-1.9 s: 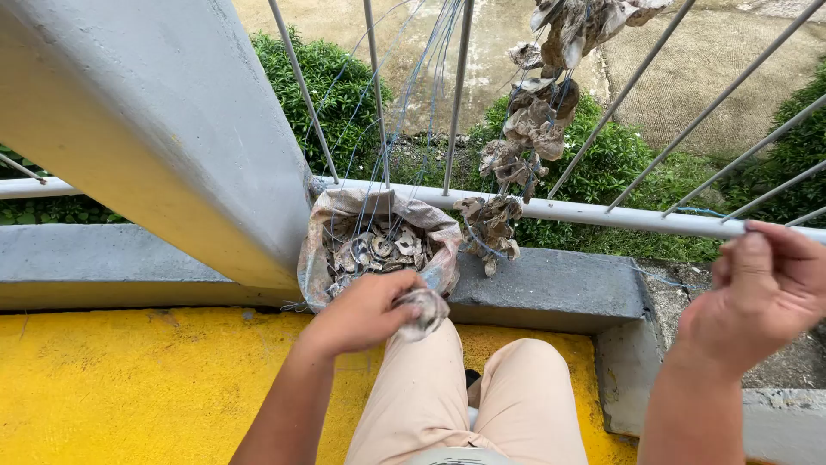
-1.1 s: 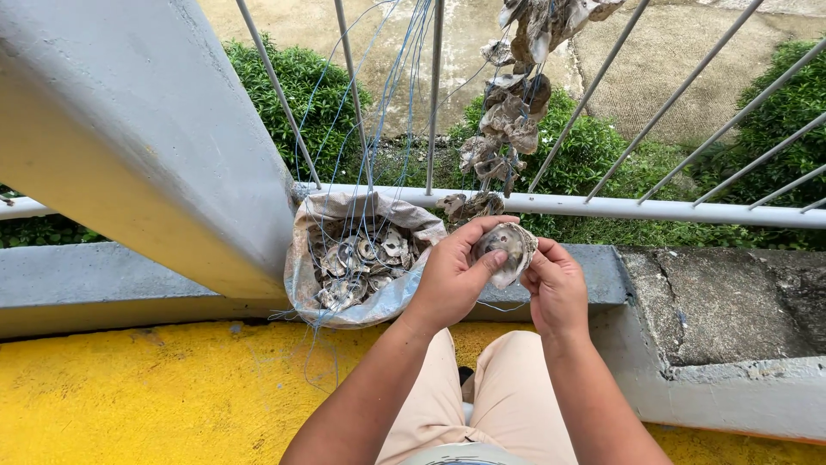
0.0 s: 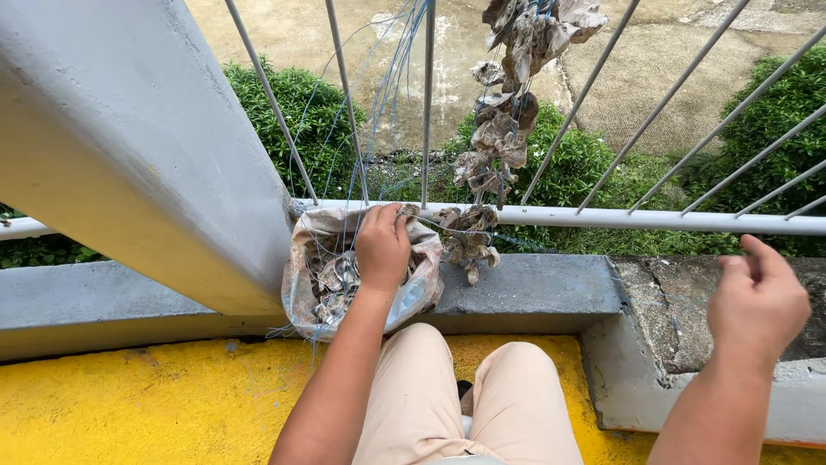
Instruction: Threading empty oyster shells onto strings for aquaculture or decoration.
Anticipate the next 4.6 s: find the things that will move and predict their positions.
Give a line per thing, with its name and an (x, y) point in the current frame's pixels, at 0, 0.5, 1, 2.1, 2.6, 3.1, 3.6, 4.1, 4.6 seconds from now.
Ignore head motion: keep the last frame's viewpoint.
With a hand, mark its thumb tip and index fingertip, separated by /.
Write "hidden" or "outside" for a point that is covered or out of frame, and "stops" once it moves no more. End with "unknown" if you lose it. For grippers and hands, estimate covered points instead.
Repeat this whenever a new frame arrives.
grey-brown oyster shell: (408, 212) (448, 201) (507, 236) (511, 216) (512, 175) (538, 176) (531, 174) (521, 165) (511, 159)
thin blue string: (503, 238) (453, 283) (511, 300) (502, 301) (508, 225) (554, 185) (533, 114) (515, 116) (514, 121)
left hand: (401, 216)/(399, 208) (440, 211)/(446, 194) (492, 251)/(503, 230) (492, 220)/(508, 203) (501, 177)/(504, 146) (531, 171)/(530, 150) (524, 142)/(527, 159) (511, 134)/(513, 153) (498, 134)/(497, 135)
right hand: (739, 258)/(748, 239) (503, 362)/(493, 357) (519, 277)/(499, 277) (535, 272)/(516, 264) (516, 253)/(508, 245) (570, 192)/(574, 194) (541, 90)/(544, 87) (522, 113)/(525, 112) (521, 115)/(533, 104)

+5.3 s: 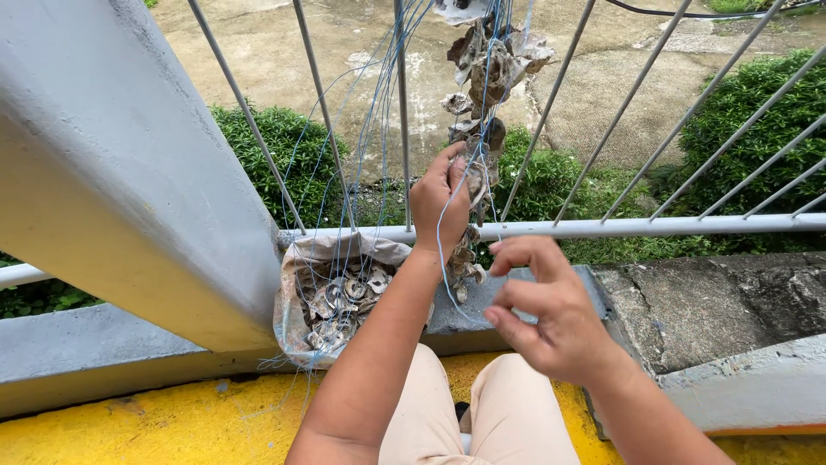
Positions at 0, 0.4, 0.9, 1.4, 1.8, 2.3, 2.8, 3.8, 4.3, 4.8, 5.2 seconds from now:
grey-brown oyster shell: (475, 183) (485, 182) (485, 187) (494, 190) (494, 186) (493, 205) (497, 204) (489, 185) (464, 172) stops
thin blue string: (441, 239) (486, 286) (494, 250) (487, 220) (488, 230) (484, 236) (487, 239) (485, 246) (496, 334) (500, 307) (463, 234)
left hand: (461, 157)/(458, 140) (471, 161)/(478, 155) (474, 167)/(474, 160) (485, 172)/(487, 164) (492, 179)/(492, 172) (486, 176)/(488, 184) (486, 178)/(496, 183) (479, 196)/(456, 165) (508, 371)/(516, 362) (495, 315)/(492, 308) (446, 223)/(458, 232)
right hand: (490, 310)/(503, 306) (484, 388)/(468, 389) (482, 211)/(483, 221) (486, 237)/(485, 234) (491, 256)/(487, 248) (483, 254)/(478, 247) (491, 257)/(486, 250) (480, 257)/(479, 248) (460, 270)/(452, 277) (452, 273)/(446, 281) (482, 252)/(495, 227)

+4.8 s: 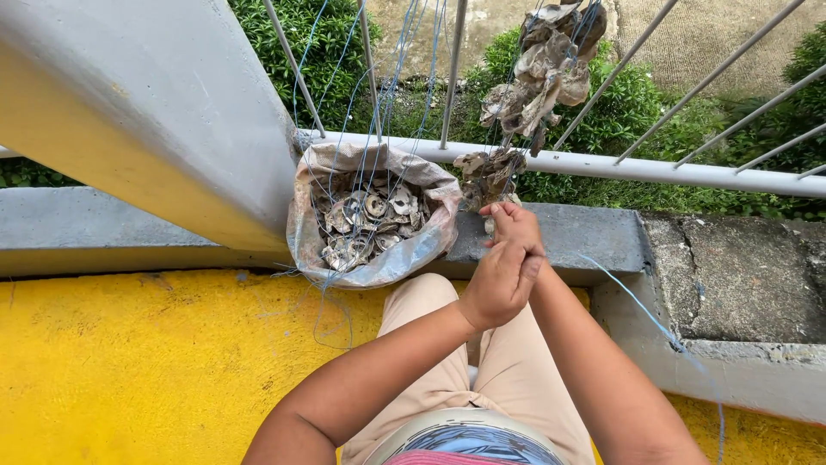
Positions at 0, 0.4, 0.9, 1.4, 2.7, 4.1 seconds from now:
thin blue string: (542, 252) (524, 163) (487, 254) (511, 254) (502, 268) (536, 192)
left hand: (539, 262)/(537, 254) (506, 147)/(517, 159) (404, 192)/(410, 189) (378, 199)/(377, 197) (490, 187)/(501, 174) (481, 182)/(498, 172)
right hand: (492, 206)/(484, 213) (536, 187)/(559, 160) (536, 189)/(522, 176) (543, 198)/(539, 188) (537, 204)/(531, 201) (558, 205)/(550, 203)

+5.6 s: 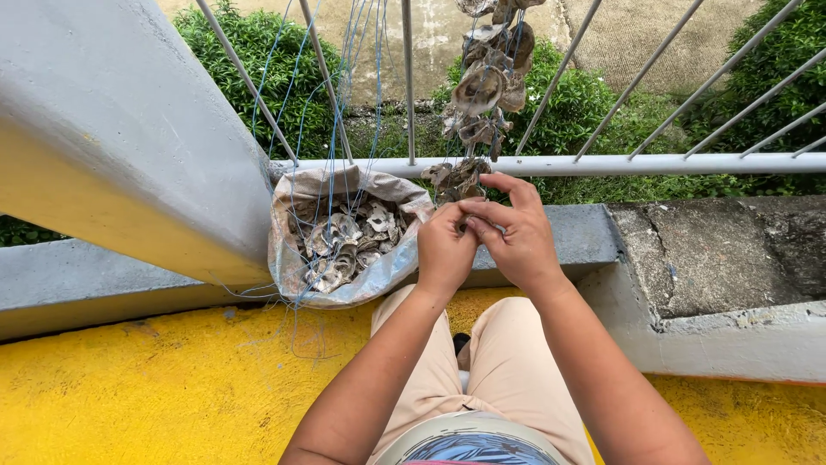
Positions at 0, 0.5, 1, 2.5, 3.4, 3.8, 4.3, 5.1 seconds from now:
cream oyster shell: (462, 225) (436, 219) (464, 238) (470, 245) (488, 255) (486, 250) (483, 247) (439, 216)
thin blue string: (465, 220) (548, 282) (510, 245) (488, 224) (489, 217) (484, 218) (481, 219) (463, 261)
left hand: (475, 218)/(480, 201) (433, 227)/(434, 213) (456, 243)/(462, 220) (467, 249)/(475, 231) (485, 247)/(491, 242) (481, 237)/(483, 235) (478, 232)/(478, 233) (434, 206)/(436, 195)
right hand: (473, 229)/(469, 202) (727, 237)/(704, 210) (470, 259)/(470, 260) (497, 228)/(496, 223) (496, 208)/(493, 201) (491, 218)/(490, 212) (501, 220)/(498, 212) (495, 376)/(460, 367)

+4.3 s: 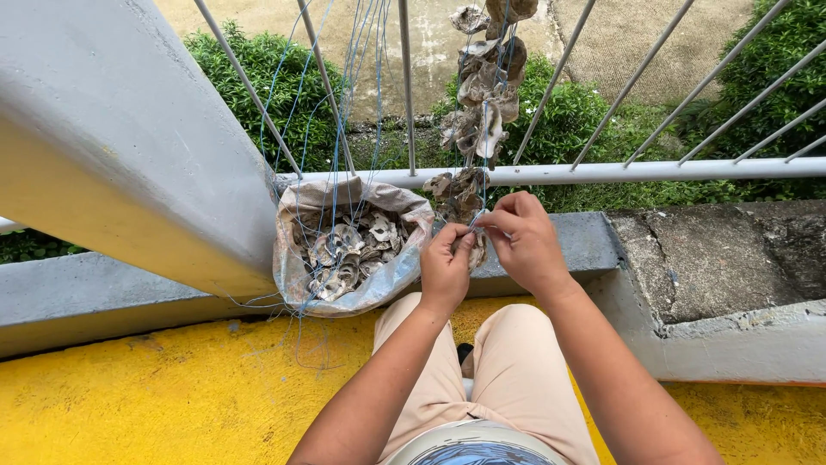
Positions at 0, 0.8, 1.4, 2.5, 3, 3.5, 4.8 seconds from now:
cream oyster shell: (476, 249) (433, 221) (463, 238) (478, 255) (469, 239) (475, 241) (454, 199)
thin blue string: (474, 222) (458, 264) (464, 247) (471, 288) (470, 265) (472, 270) (572, 240)
left hand: (472, 235)/(471, 235) (428, 211)/(429, 200) (457, 229)/(457, 213) (482, 243)/(482, 236) (467, 214)/(478, 224) (470, 217)/(473, 224) (426, 199)/(425, 192)
right hand: (492, 222)/(489, 214) (491, 376)/(456, 368) (465, 266)/(468, 262) (482, 320)/(481, 317) (479, 278)/(479, 291) (481, 282)/(478, 298) (710, 250)/(674, 255)

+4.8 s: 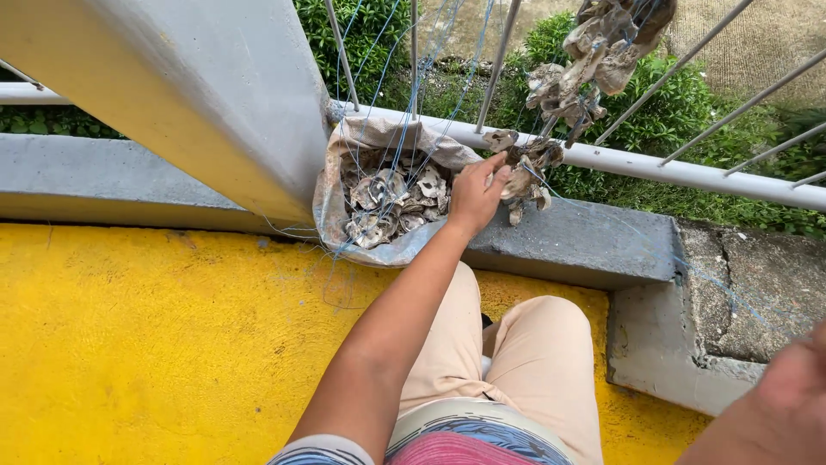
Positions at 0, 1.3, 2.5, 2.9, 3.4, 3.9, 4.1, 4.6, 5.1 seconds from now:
whitish oyster shell: hidden (456, 188) (511, 197) (524, 229) (517, 241) (495, 246) (498, 252) (504, 279) (496, 289)
thin blue string: (671, 258) (559, 212) (539, 211) (536, 253) (523, 219) (533, 303) (549, 291) (507, 310) (506, 313)
left hand: (500, 169)/(499, 160) (447, 188)/(445, 183) (499, 204)/(506, 200) (528, 224)/(534, 210) (530, 246)/(532, 234) (494, 246)/(493, 226) (486, 259)/(495, 240) (489, 285)/(503, 269) (487, 295)/(502, 271)
right hand: outside/(809, 312) (583, 243)/(576, 232) (561, 234)/(555, 226) (542, 221)/(541, 215) (531, 244)/(535, 219) (625, 339)/(586, 340) (603, 317)/(591, 310) (505, 293)/(511, 277) (524, 333)/(514, 318)

